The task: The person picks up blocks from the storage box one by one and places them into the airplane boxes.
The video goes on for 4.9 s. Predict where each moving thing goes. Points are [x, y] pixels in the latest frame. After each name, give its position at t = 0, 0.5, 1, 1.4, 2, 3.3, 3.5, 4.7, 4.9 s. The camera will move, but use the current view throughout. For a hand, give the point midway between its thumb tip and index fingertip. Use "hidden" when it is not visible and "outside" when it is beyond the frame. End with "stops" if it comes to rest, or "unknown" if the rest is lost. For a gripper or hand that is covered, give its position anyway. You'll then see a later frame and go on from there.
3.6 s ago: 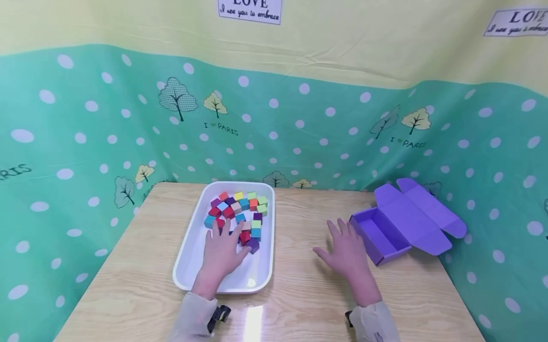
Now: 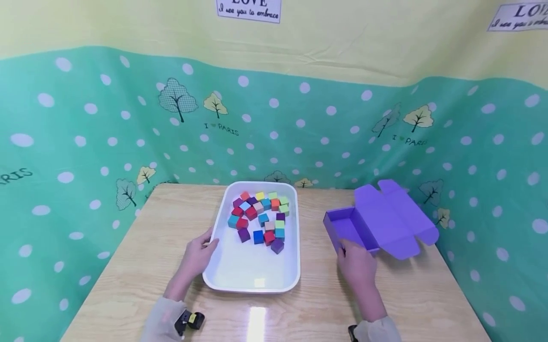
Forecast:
purple cardboard box: [368, 225] [364, 226] [363, 225] [359, 226] [357, 229] stops
right hand: [338, 247] [335, 249] [335, 248] [331, 250] [326, 254] [270, 218] [249, 215] stops

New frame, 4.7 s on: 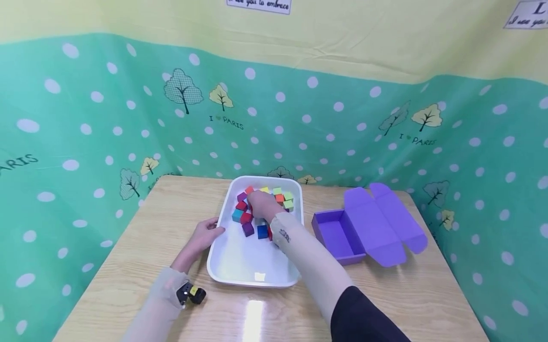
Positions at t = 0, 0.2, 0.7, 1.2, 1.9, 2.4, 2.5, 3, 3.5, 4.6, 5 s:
red block: [254, 206] [254, 206] [279, 195] [312, 200] [324, 212] [323, 216] [322, 218] [322, 220] stops
right hand: [248, 212] [250, 209] [276, 198] [308, 201] [325, 214] [324, 219] [324, 220] [322, 223] [321, 226] [323, 229] [325, 231]

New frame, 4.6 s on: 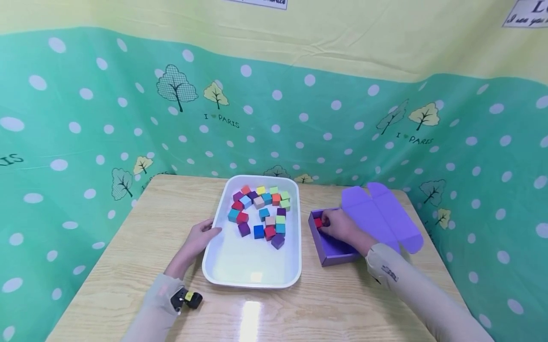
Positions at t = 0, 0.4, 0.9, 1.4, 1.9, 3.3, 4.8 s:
beige block: [259, 202] [259, 202] [259, 202] [259, 202] [259, 202] hidden [271, 191]
right hand: [319, 229] [322, 231] [323, 231] [325, 220] [281, 198] [246, 209] [264, 193]

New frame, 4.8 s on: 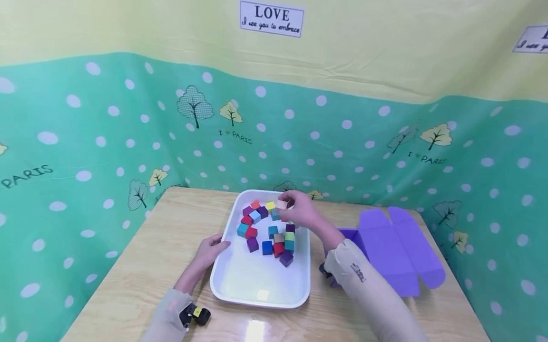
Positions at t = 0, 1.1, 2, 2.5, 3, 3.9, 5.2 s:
beige block: [281, 205] [340, 219] [343, 234] [341, 238] stops
right hand: [275, 207] [335, 224] [341, 237] [340, 241] [340, 246] [349, 246] [346, 247]

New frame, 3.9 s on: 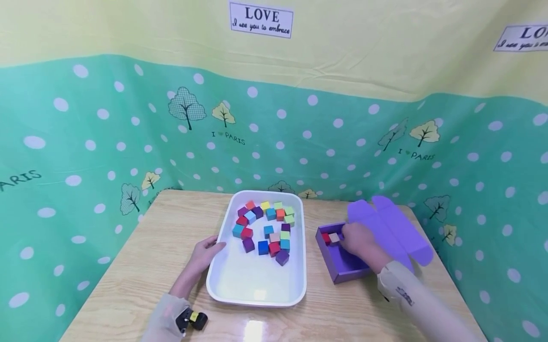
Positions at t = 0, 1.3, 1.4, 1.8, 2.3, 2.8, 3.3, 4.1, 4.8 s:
right hand: [343, 243] [340, 244] [341, 248] [340, 260] [327, 262] [293, 241] [261, 211] [265, 215] [263, 216]

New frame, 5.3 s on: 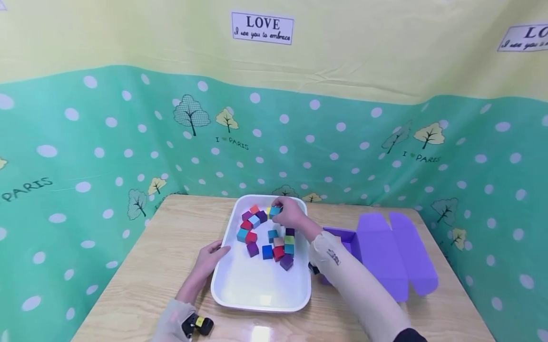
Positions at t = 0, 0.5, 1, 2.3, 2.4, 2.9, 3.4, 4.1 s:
teal block: [275, 212] [299, 215] [332, 221] [346, 236] [347, 237] [348, 238] [349, 242] [346, 236]
right hand: [270, 214] [293, 217] [328, 223] [345, 238] [344, 238] [345, 239] [347, 243] [346, 233]

